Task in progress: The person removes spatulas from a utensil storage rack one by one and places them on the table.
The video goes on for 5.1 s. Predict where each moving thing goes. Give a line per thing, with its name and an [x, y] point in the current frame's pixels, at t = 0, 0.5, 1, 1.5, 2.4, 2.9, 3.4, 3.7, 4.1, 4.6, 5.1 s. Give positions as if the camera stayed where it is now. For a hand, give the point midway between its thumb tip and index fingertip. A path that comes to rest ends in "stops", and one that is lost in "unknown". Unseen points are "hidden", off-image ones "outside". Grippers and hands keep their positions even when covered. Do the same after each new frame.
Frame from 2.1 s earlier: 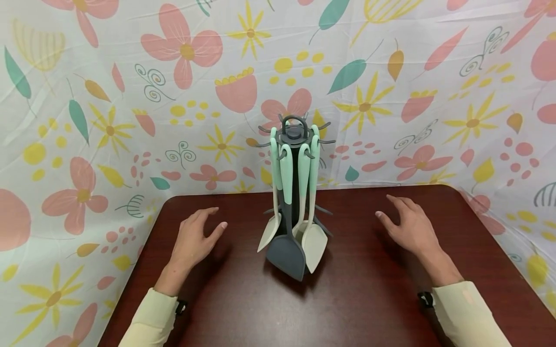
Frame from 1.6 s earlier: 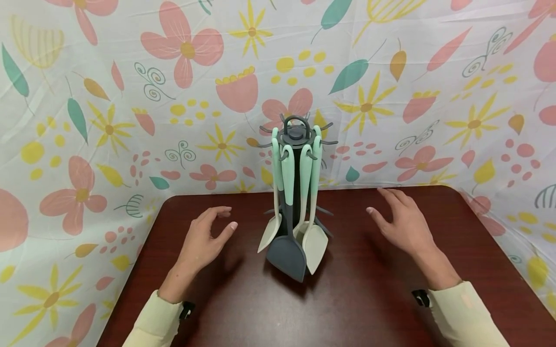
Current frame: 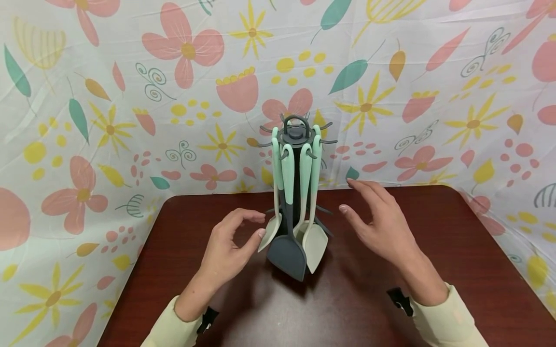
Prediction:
left hand: [273, 225] [282, 219] [290, 211] [295, 209] [299, 201] [303, 202] stops
right hand: [354, 194] [346, 196] [338, 198] [330, 199] [317, 207] [318, 209] stops

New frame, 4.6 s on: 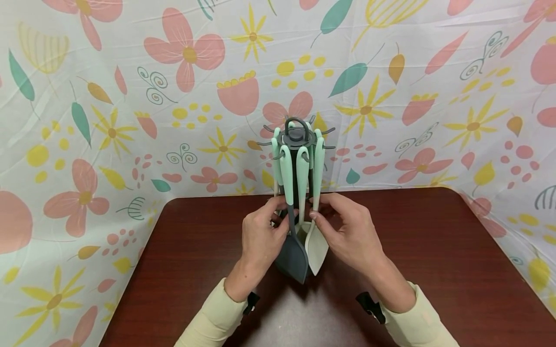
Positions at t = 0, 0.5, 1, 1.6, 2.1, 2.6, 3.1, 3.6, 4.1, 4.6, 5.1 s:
cream spatula with mint handle: [316, 205] [318, 206] [320, 207] [323, 209] [326, 211] [329, 211] [332, 213] [333, 216] [337, 220] [347, 220] [353, 219]
right hand: [320, 210] [322, 212] [323, 212] [326, 213] [329, 215] [331, 216] [334, 218] [333, 224] [339, 228] [348, 226] [357, 224]

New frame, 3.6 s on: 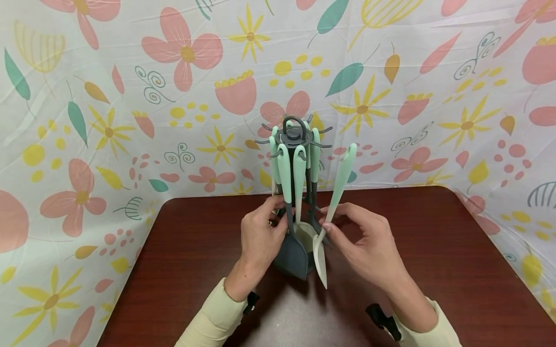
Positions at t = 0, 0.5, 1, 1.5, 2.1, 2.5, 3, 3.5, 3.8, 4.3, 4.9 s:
cream spatula with mint handle: [330, 214] [335, 217] [345, 218] [350, 217] [360, 216] [364, 216] [364, 220] [367, 222] [368, 224] [368, 228] [369, 235]
right hand: [330, 221] [336, 226] [346, 223] [354, 221] [363, 217] [370, 217] [370, 219] [372, 220] [374, 222] [374, 227] [375, 233]

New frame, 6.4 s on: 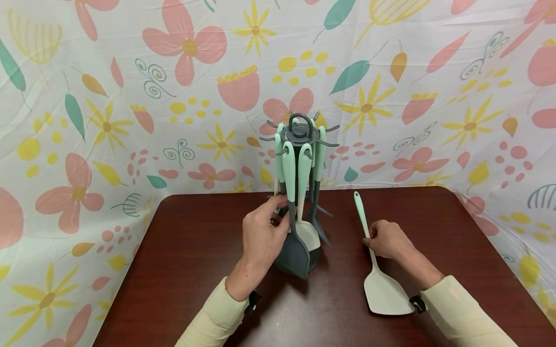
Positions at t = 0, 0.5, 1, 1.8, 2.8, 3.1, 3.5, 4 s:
right hand: [378, 243] [379, 245] [379, 245] [380, 240] [365, 217] [361, 214] [352, 211] [339, 206]

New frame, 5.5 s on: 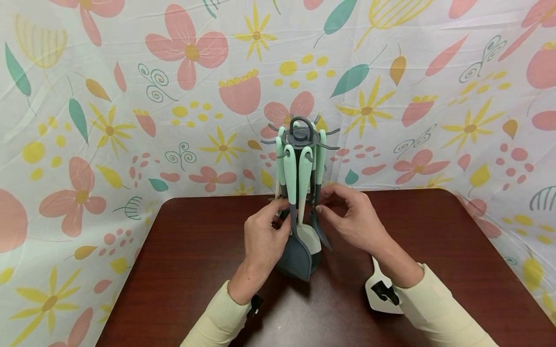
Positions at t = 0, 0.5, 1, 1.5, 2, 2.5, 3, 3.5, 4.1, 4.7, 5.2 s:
dark gray spatula with mint handle: [318, 194] [319, 194] [321, 192] [323, 191] [326, 190] [330, 190] [334, 192] [340, 194] [346, 196] [355, 197] [359, 197]
right hand: [325, 203] [325, 203] [328, 201] [330, 201] [332, 201] [336, 202] [341, 205] [346, 207] [352, 208] [361, 208] [366, 209]

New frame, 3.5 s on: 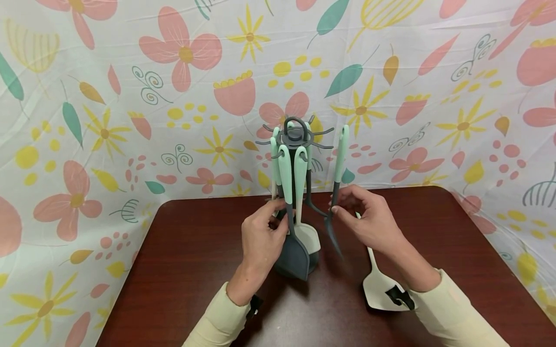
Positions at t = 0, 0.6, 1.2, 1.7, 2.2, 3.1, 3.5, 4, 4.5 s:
dark gray spatula with mint handle: [335, 193] [342, 195] [351, 195] [355, 196] [360, 200] [368, 207] [372, 211] [376, 217] [378, 223]
right hand: [341, 206] [348, 207] [357, 207] [362, 207] [368, 209] [376, 215] [380, 217] [385, 221] [388, 227]

